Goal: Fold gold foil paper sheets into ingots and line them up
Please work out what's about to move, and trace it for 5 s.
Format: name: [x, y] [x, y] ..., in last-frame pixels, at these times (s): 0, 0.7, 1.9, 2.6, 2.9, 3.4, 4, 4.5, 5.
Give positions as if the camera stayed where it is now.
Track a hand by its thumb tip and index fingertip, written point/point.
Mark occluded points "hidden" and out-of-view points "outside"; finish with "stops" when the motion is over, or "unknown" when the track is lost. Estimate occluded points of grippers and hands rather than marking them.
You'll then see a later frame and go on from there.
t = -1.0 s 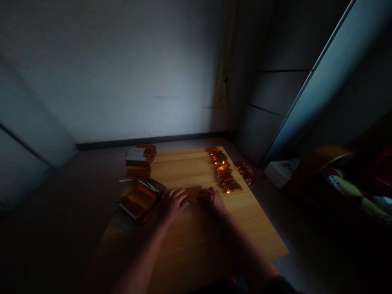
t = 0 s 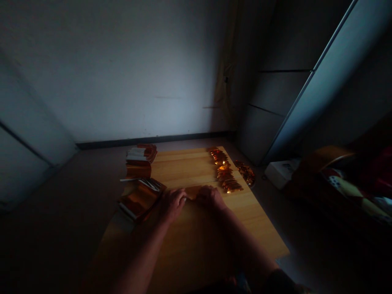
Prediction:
left hand: [183, 198]/[187, 197] [184, 190]/[184, 192] [183, 191]/[187, 190] [186, 193]/[185, 191] [183, 193]/[187, 191] [183, 191]/[185, 187] [182, 195]/[187, 190] [182, 196]/[185, 198] [184, 197]/[186, 198]
right hand: [197, 198]/[198, 197] [201, 187]/[200, 190] [199, 187]/[197, 189] [195, 194]/[197, 189] [204, 192]/[200, 190] [203, 191]/[200, 188] [203, 192]/[198, 189] [200, 192]/[196, 190] [203, 193]/[201, 196]

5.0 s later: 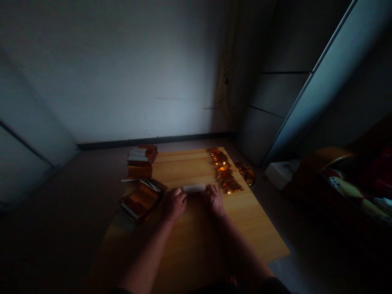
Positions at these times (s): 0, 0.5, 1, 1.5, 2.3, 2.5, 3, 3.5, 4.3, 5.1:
left hand: [184, 198]/[187, 199] [185, 196]/[187, 198] [185, 192]/[185, 195] [184, 192]/[183, 195] [183, 193]/[187, 193] [184, 194]/[186, 194] [185, 194]/[186, 196] [182, 195]/[187, 195] [185, 196]/[187, 195] [185, 198]/[187, 188]
right hand: [203, 194]/[201, 196] [202, 196]/[200, 196] [203, 190]/[202, 192] [204, 189]/[203, 191] [200, 190]/[197, 191] [201, 191]/[199, 193] [193, 193]/[199, 191] [205, 192]/[202, 192] [204, 193]/[201, 193] [203, 196]/[204, 187]

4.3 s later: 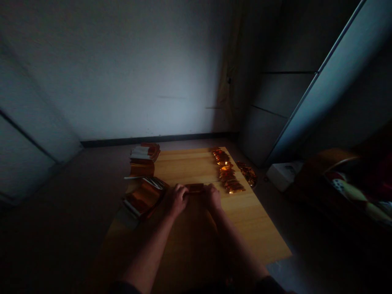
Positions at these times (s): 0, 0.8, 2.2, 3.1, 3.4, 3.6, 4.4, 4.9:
gold foil paper sheet: [195, 189] [195, 192] [194, 198] [196, 196] [196, 196] [196, 196] [195, 199] [196, 201]
left hand: [186, 195]/[189, 193] [186, 197]/[188, 187] [187, 211]/[191, 202] [189, 200]/[191, 200] [190, 200]/[194, 200] [189, 200]/[193, 201] [189, 201]/[192, 201] [187, 200]/[193, 192]
right hand: [205, 192]/[202, 192] [205, 195]/[205, 186] [203, 200]/[204, 199] [199, 195]/[196, 185] [200, 196]/[195, 184] [201, 197]/[198, 186] [198, 193]/[196, 195] [197, 196]/[195, 196]

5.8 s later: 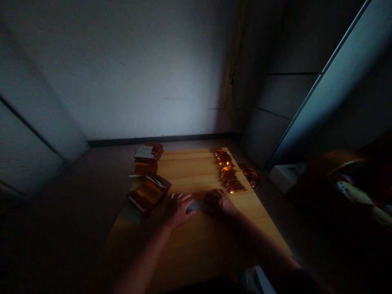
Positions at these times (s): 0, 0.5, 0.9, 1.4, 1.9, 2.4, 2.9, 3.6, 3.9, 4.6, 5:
left hand: [193, 211]/[195, 202] [192, 209]/[194, 202] [195, 209]/[195, 202] [190, 202]/[193, 201] [193, 201]/[192, 203] [193, 205]/[192, 203] [196, 202]/[194, 199] [194, 204]/[193, 199] [194, 204]/[193, 199] [189, 199]/[196, 195] [192, 200]/[196, 196]
right hand: [204, 210]/[203, 202] [204, 205]/[203, 201] [203, 204]/[203, 202] [203, 207]/[202, 204] [202, 204]/[201, 203] [200, 201]/[201, 201] [202, 199]/[202, 199] [206, 199]/[200, 198] [201, 201]/[201, 198] [198, 207]/[198, 208] [199, 207]/[196, 207]

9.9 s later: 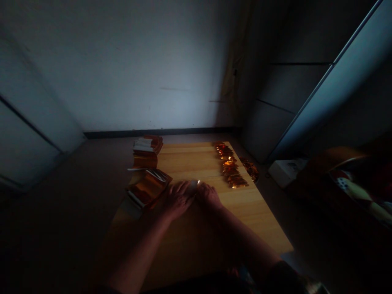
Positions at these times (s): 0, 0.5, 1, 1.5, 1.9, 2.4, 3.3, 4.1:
left hand: [193, 198]/[195, 190] [192, 198]/[195, 190] [191, 199]/[195, 190] [186, 194]/[193, 186] [189, 198]/[192, 203] [189, 196]/[189, 196] stops
right hand: [197, 194]/[196, 192] [198, 193]/[196, 193] [198, 195]/[197, 192] [199, 194]/[199, 194] [199, 194]/[200, 193] [201, 198]/[201, 200] [200, 195]/[198, 193] [200, 196]/[199, 196]

